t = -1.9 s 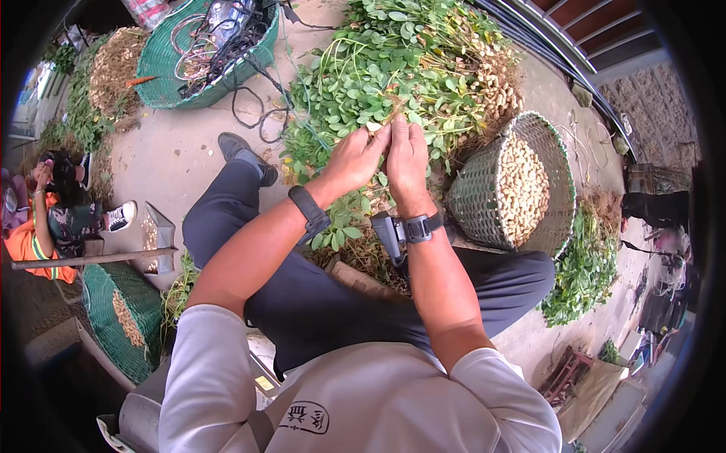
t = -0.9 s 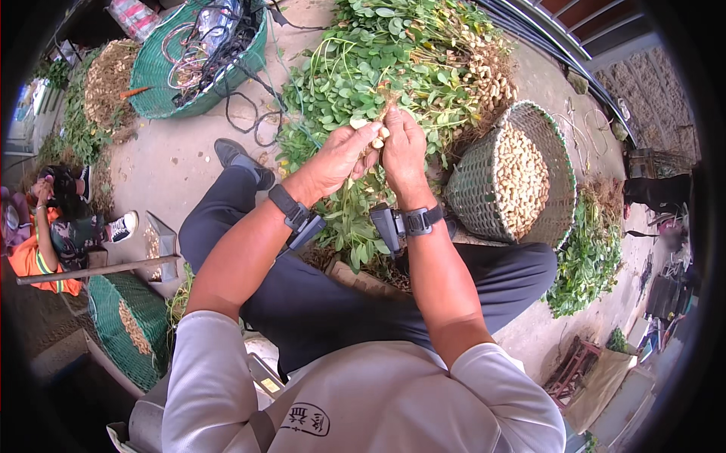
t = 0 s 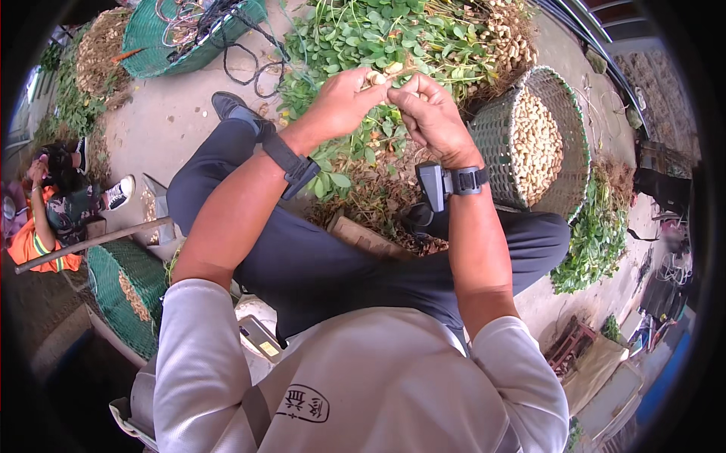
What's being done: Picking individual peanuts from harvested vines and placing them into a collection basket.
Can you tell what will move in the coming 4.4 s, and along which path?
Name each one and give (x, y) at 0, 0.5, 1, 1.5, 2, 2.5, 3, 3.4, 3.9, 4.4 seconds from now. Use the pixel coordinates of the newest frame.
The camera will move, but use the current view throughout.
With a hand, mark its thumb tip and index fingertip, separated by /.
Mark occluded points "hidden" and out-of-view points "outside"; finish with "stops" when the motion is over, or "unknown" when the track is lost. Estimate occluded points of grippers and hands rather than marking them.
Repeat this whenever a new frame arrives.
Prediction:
small leafy peanut vine: (346, 134) (348, 141) (347, 132) (353, 146) (348, 144) (331, 134) (343, 110) (338, 105) (365, 143) (380, 129)
handful of peanut pods: (419, 98) (418, 101) (414, 103) (395, 108) (520, 150) hidden hidden hidden hidden hidden
left hand: (387, 85)/(386, 89) (392, 76)/(398, 93) (386, 69)/(388, 84) (389, 83)/(394, 104) (410, 113)/(406, 124) (398, 129)/(391, 122) (399, 143)/(386, 140) (396, 160)/(378, 153) (387, 60)/(394, 85) (363, 44)/(391, 63)
right hand: (394, 94)/(400, 100) (396, 90)/(395, 94) (394, 99)/(401, 106) (384, 103)/(396, 105) (522, 130)/(519, 131) (395, 134)/(413, 105) (406, 111)/(413, 121) (393, 123)/(403, 136) (469, 106)/(470, 125) (413, 146)/(444, 107)

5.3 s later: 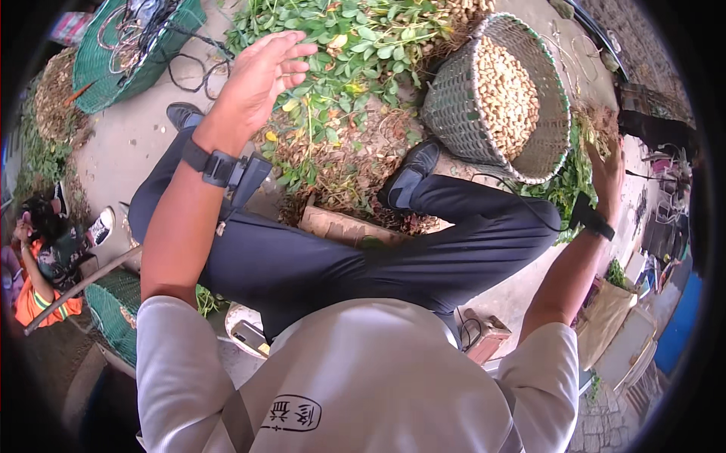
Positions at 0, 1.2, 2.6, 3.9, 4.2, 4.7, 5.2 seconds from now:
single peanut pod: hidden hidden (343, 77) (349, 109) hidden hidden hidden
left hand: (289, 37)/(302, 37) (254, 57)/(271, 58) (346, 99)/(350, 98) (334, 90)/(349, 101) (339, 90)/(344, 96) (344, 98)/(349, 99) (347, 94)/(344, 90)
right hand: (588, 145)/(606, 137) (322, 160)/(322, 151) (352, 76)/(346, 92) (355, 115)/(356, 101) (495, 92)/(514, 82) (423, 7)/outside outside

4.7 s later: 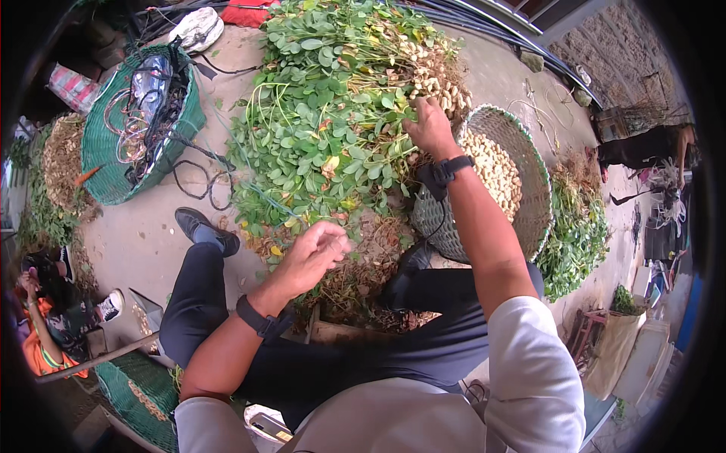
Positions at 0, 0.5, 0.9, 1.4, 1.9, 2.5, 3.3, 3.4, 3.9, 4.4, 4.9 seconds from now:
bushy peanut vine with many pods: (380, 85) (357, 67) (341, 162) (325, 214) (308, 226) (308, 242) (317, 251) (315, 249) (316, 251) (318, 262) (319, 255)
left hand: (342, 240)/(346, 236) (344, 239)/(341, 230) (334, 228)/(330, 206) (325, 254)/(324, 228) (323, 242)/(324, 224) (321, 246)/(337, 210) (341, 249)/(324, 218) (339, 246)/(322, 217) (334, 251)/(328, 227) (341, 246)/(333, 231) (338, 230)/(322, 218)
right hand: (406, 121)/(416, 106) (396, 77)/(402, 63) (368, 187)/(366, 180) (349, 248)/(337, 234) (365, 223)/(379, 200) (375, 250)/(375, 247) (356, 239)/(368, 230) (343, 235)/(360, 235) (354, 240)/(352, 236) (355, 246)/(343, 240) (346, 242)/(345, 236)

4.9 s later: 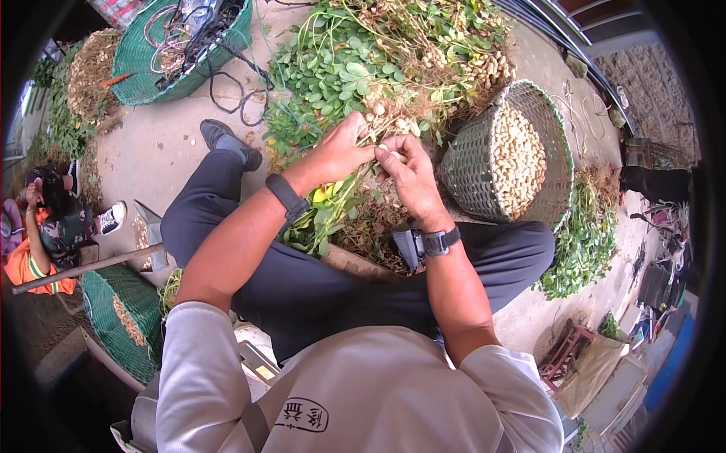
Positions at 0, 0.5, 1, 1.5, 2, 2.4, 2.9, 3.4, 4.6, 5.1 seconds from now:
bushy peanut vine with many pods: (352, 168) (343, 158) (353, 158) (320, 157) (318, 154) (327, 138) (317, 136) (312, 137) (358, 155) (358, 147)
handful of peanut pods: (387, 151) (440, 149) hidden hidden hidden hidden hidden hidden hidden hidden
left hand: (375, 147)/(362, 133) (366, 126)/(373, 103) (376, 129)/(382, 120) (340, 136)/(344, 125) (319, 140)/(330, 130) (340, 124)/(349, 120) (314, 100)/(327, 112) (327, 83)/(334, 87) (387, 102)/(397, 98) (383, 109)/(373, 103)
right hand: (384, 156)/(383, 151) (447, 136)/(438, 141) (433, 145)/(445, 131) (428, 119)/(426, 116) (397, 150)/(400, 144) (400, 150)/(403, 141) (389, 158)/(394, 154) (493, 113)/(504, 116) (356, 184)/(364, 183) (385, 133)/(380, 123)

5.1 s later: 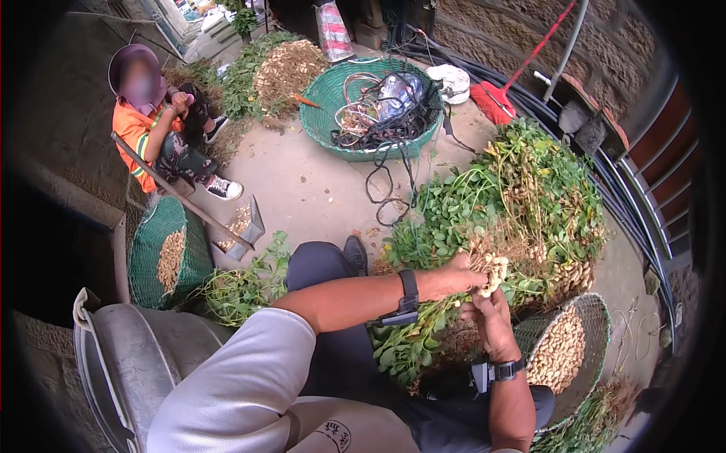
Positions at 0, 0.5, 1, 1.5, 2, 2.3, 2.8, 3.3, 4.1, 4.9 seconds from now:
bushy peanut vine with many pods: (451, 294) (455, 303) (453, 303) (448, 303) (452, 308) (454, 308) (459, 307) (460, 305) (464, 303) (469, 297)
left hand: (483, 278)/(479, 269) (488, 292)/(476, 284) (487, 287)/(487, 289) (485, 288)/(484, 295) (485, 294)/(478, 290) (500, 286)/(493, 296) (502, 279)/(500, 289) (501, 276)/(498, 286) (497, 274)/(495, 285) (498, 269)/(503, 271)
right hand: (476, 296)/(476, 287) (482, 297)/(483, 290) (487, 294)/(488, 287) (484, 293)/(483, 289) (503, 282)/(497, 289) (499, 282)/(491, 288) (504, 282)/(499, 285) (507, 282)/(506, 284) (502, 280)/(493, 289) (500, 284)/(511, 277)

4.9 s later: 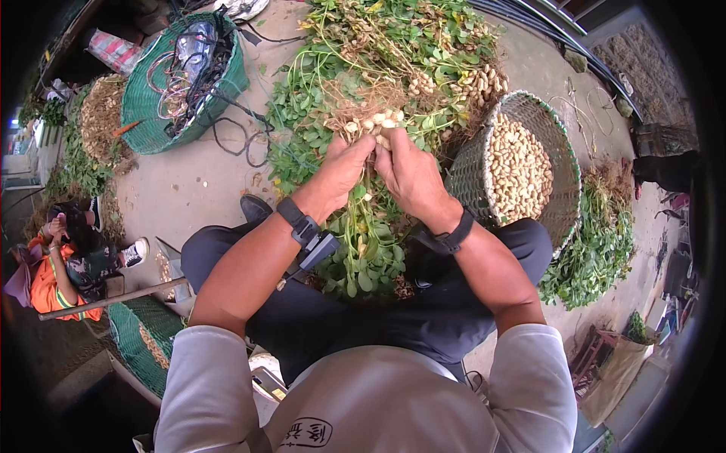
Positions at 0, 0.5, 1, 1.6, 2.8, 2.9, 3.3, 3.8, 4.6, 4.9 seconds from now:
bushy peanut vine with many pods: (363, 183) (364, 185) (343, 196) (339, 198) (334, 203) (337, 202) (337, 201) (333, 205) (340, 206) (340, 207)
handful of peanut pods: (382, 139) (419, 145) hidden hidden hidden hidden hidden hidden hidden hidden
left hand: (372, 134)/(382, 132) (371, 132)/(375, 136) (361, 140)/(363, 143) (363, 153)/(365, 146) (366, 157)/(369, 148) (365, 158)/(369, 152) (357, 157)/(351, 154) (362, 152)/(357, 156) (361, 166)/(345, 160) (357, 164)/(340, 160)
right hand: (383, 150)/(391, 133) (418, 143)/(411, 143) (533, 137)/(543, 127) (362, 164)/(383, 160) (351, 154)/(365, 149) (349, 157)/(365, 150) (351, 149)/(364, 140) (347, 158)/(361, 145) (361, 164)/(380, 153) (358, 163)/(379, 157)

